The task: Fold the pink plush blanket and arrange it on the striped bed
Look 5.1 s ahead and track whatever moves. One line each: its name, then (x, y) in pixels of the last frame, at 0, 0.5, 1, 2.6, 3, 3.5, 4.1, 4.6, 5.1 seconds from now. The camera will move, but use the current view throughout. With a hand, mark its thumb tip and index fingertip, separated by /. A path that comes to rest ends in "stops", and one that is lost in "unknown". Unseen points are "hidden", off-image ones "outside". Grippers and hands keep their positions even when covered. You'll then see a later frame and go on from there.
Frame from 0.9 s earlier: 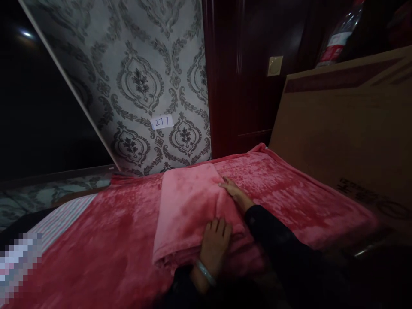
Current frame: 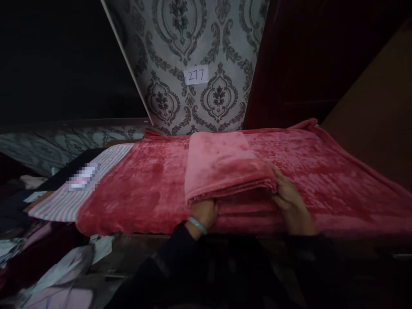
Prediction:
small pink plush blanket: (222, 167) (220, 170) (216, 171) (222, 166) (222, 166) (224, 166) (229, 134) (213, 117) (212, 175)
left hand: (217, 203)/(214, 207) (200, 195)/(199, 198) unknown
right hand: (261, 177)/(261, 162) (257, 185)/(259, 170) (260, 186)/(263, 171) (246, 193)/(246, 174) (245, 193)/(255, 175) (255, 191)/(273, 176) (300, 149)/(303, 132) (287, 100)/(298, 69) (268, 208)/(258, 196)

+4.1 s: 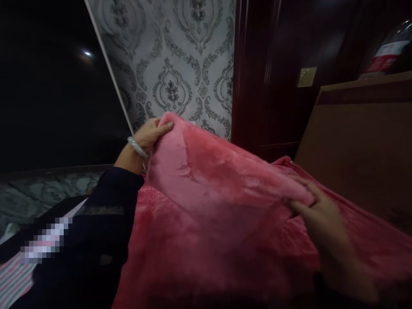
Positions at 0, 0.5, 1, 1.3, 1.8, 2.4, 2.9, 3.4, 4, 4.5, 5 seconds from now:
small pink plush blanket: (219, 185) (204, 167) (208, 222) stops
left hand: (175, 124)/(173, 125) (148, 149)/(145, 146) (149, 257)/(157, 250) (145, 233)/(153, 224) (199, 176)/(194, 170) (199, 192)/(194, 188) (178, 192)/(176, 190) (175, 195)/(172, 188) (207, 245)/(205, 223) (158, 245)/(156, 230) (156, 224)/(162, 223)
right hand: (283, 197)/(281, 180) (261, 154)/(263, 133) (274, 263)/(259, 247) (269, 240)/(263, 219) (208, 176)/(211, 172) (212, 193)/(214, 189) (235, 191)/(237, 188) (237, 194)/(239, 187) (223, 236)/(222, 217) (266, 244)/(264, 227) (269, 226)/(267, 218)

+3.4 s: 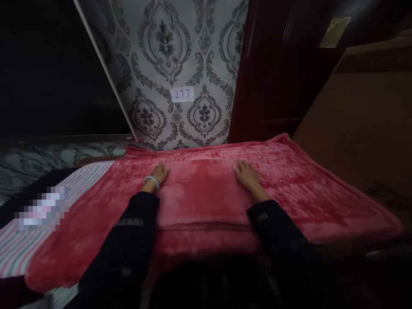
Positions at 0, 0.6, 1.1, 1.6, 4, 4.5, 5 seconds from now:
small pink plush blanket: (203, 191) (203, 191) (203, 191) (203, 191) (199, 194) (193, 190) (193, 185)
left hand: (171, 168)/(166, 161) (203, 211)/(202, 193) (156, 213)/(153, 200) (153, 194)/(159, 194) unknown
right hand: (234, 167)/(236, 161) (218, 203)/(218, 188) (257, 209)/(256, 195) (261, 195)/(259, 188) (223, 161)/(220, 158) (225, 155)/(223, 156) (230, 150)/(228, 147)

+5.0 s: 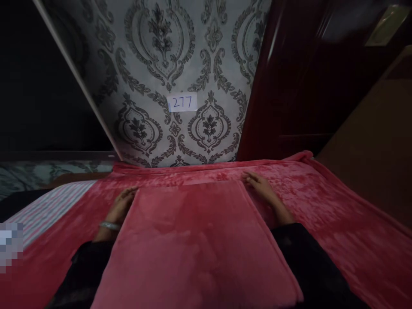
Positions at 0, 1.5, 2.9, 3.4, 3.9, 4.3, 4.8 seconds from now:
small pink plush blanket: (193, 239) (198, 286) (198, 286) (193, 287) outside stops
left hand: (137, 191)/(133, 188) outside/(209, 280) unknown
right hand: (244, 178)/(240, 172) (215, 300)/(206, 261) (282, 245)/(268, 222) (272, 245)/(253, 233) (279, 275)/(252, 239) (283, 280)/(263, 235) (284, 276)/(266, 236)

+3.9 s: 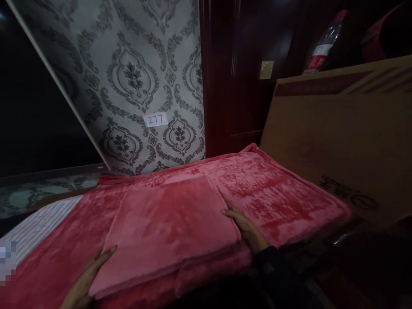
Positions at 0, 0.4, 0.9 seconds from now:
left hand: (107, 273)/(113, 252) (112, 268)/(114, 246) (115, 253)/(115, 240)
right hand: (221, 209)/(211, 200) (223, 211)/(217, 196) (224, 209)/(220, 196)

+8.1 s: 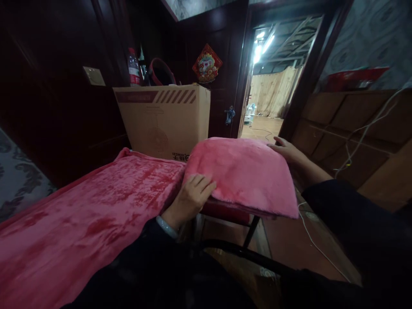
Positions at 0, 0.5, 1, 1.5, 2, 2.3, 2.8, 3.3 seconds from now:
left hand: (214, 194)/(217, 186) (216, 160)/(219, 145) (230, 171)/(227, 145) (230, 174)/(227, 147) (230, 173)/(227, 146) (229, 173)/(224, 146) (212, 158)/(207, 140) (230, 166)/(223, 146)
right hand: (264, 145)/(267, 140) (247, 141)/(248, 125) (236, 165)/(235, 146) (237, 168)/(236, 147) (230, 154)/(231, 135) (223, 161)/(227, 145) (222, 160)/(226, 144) (234, 159)/(236, 146)

